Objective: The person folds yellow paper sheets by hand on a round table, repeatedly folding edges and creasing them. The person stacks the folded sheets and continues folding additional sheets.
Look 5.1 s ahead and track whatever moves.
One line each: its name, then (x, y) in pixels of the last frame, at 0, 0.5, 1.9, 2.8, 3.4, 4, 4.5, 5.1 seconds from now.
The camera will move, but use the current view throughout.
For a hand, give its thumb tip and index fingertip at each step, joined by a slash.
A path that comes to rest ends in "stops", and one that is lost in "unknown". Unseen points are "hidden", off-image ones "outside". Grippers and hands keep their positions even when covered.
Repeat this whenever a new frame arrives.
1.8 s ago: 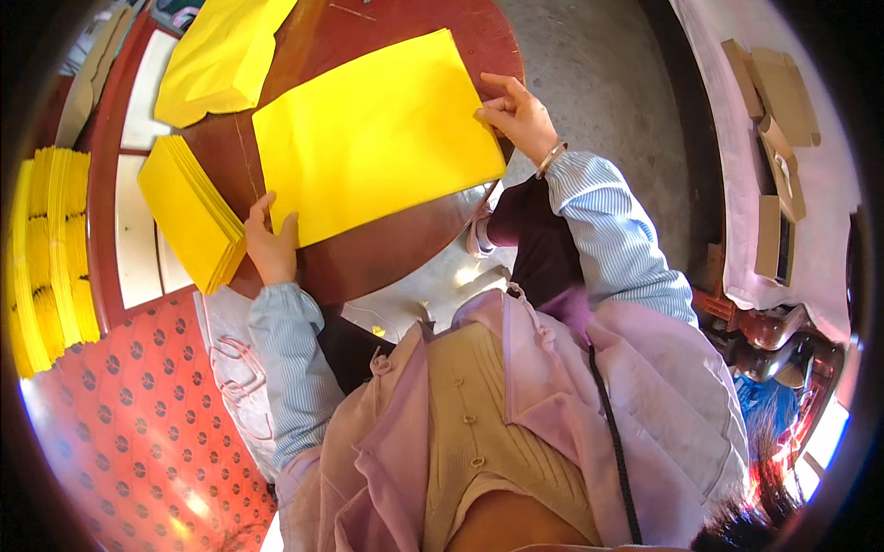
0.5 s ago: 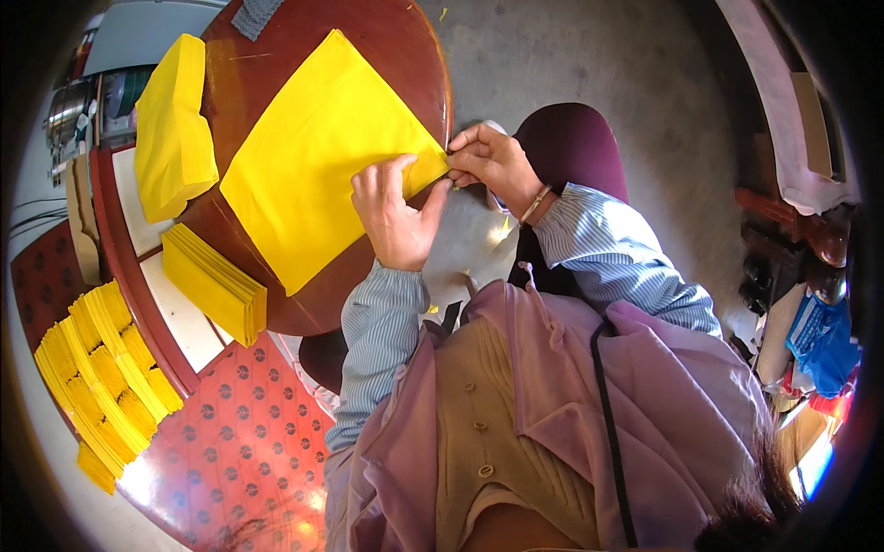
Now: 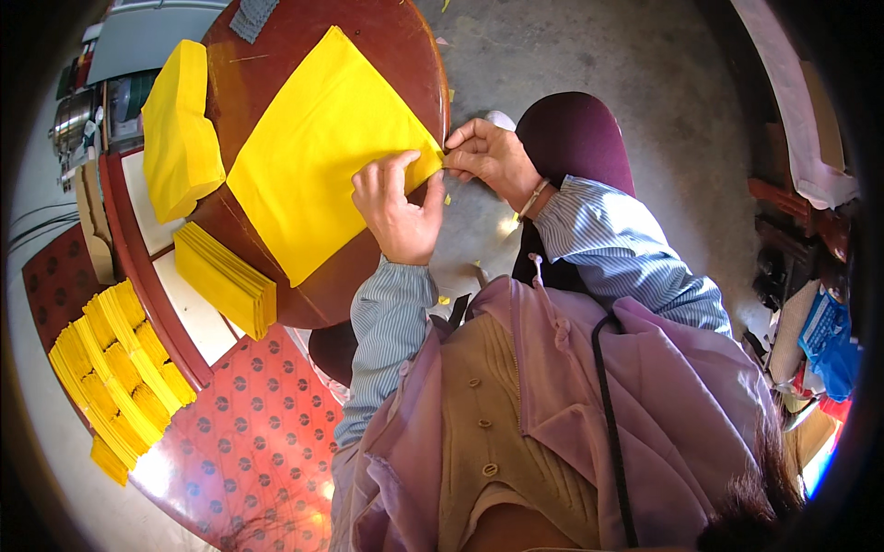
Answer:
left hand: (437, 175)/(417, 154) (429, 172)/(415, 156) (451, 209)/(433, 177) (457, 213)/(425, 181) (460, 213)/(434, 174) (459, 203)/(441, 161) (458, 206)/(443, 171) (419, 196)/(402, 178)
right hand: (447, 157)/(449, 147) (445, 163)/(448, 150) (429, 135)/(443, 129) (427, 110)/(448, 111) (431, 114)/(451, 114) (431, 116)/(448, 116) (440, 118)/(455, 114) (462, 148)/(442, 133)

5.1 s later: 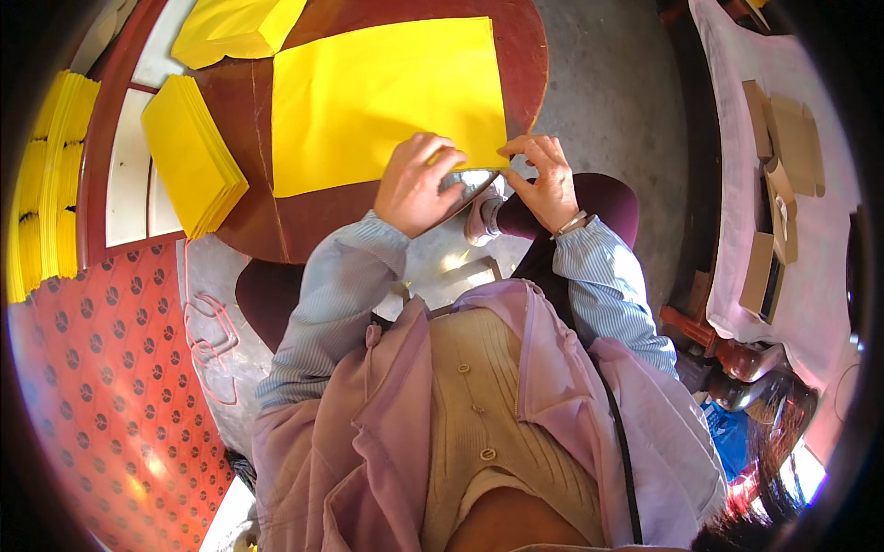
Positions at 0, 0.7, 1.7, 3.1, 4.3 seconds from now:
left hand: (458, 184)/(459, 161) (475, 171)/(473, 160) (473, 163)/(469, 158) (309, 166)/(294, 146) (309, 183)/(308, 165)
right hand: (511, 170)/(508, 149) (506, 180)/(508, 173) (515, 139)/(503, 149) (497, 116)/(504, 118) (537, 130)/(555, 108)

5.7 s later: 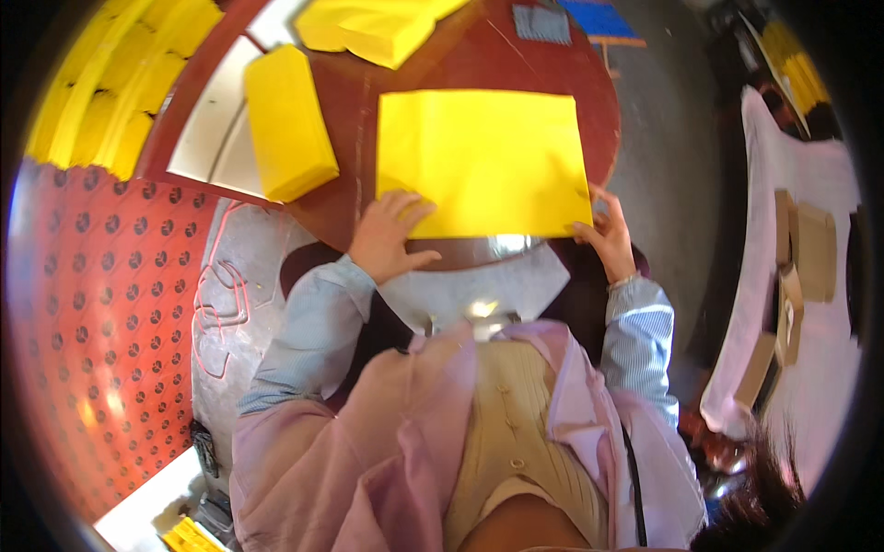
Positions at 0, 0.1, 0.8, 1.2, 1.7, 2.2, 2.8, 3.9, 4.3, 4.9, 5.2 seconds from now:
yellow paper sheet: (481, 163) (482, 163) (480, 149) stops
left hand: (438, 254)/(437, 214) (432, 257)/(433, 208) (394, 194)/(368, 144) (392, 191)/(367, 153) (391, 196)/(357, 162) (394, 195)/(360, 159) (390, 192)/(371, 149) (492, 184)/(486, 149) (459, 172)/(445, 134) (415, 176)/(410, 139) (404, 179)/(401, 151)
right hand: (575, 224)/(584, 191) (574, 232)/(581, 194) (582, 184)/(584, 180) (574, 190)/(582, 174) (576, 190)/(589, 184) (576, 191)/(589, 187) (579, 192)/(591, 187) (514, 178)/(520, 148) (509, 179)/(524, 142) (548, 183)/(557, 149) (551, 181)/(553, 143)

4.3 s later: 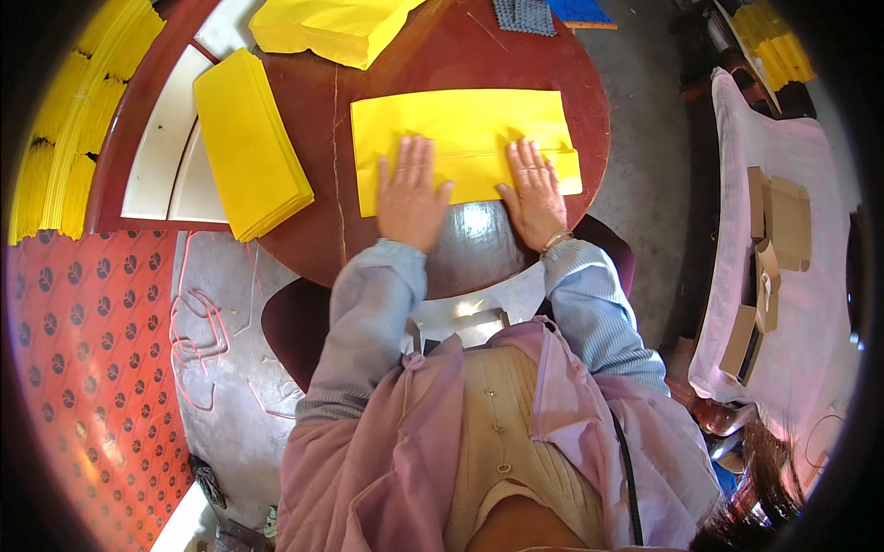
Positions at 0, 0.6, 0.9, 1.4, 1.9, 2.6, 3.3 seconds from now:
left hand: (445, 182)/(427, 141) (398, 190)/(389, 149) (386, 194)/(379, 163) (383, 202)/(381, 193) (378, 183)/(348, 153) (397, 177)/(409, 155) (448, 176)/(413, 138)
right hand: (498, 185)/(512, 145) (538, 187)/(546, 150) (541, 185)/(542, 144) (549, 183)/(550, 158) (557, 165)/(562, 156) (554, 160)/(562, 155) (455, 181)/(457, 141)

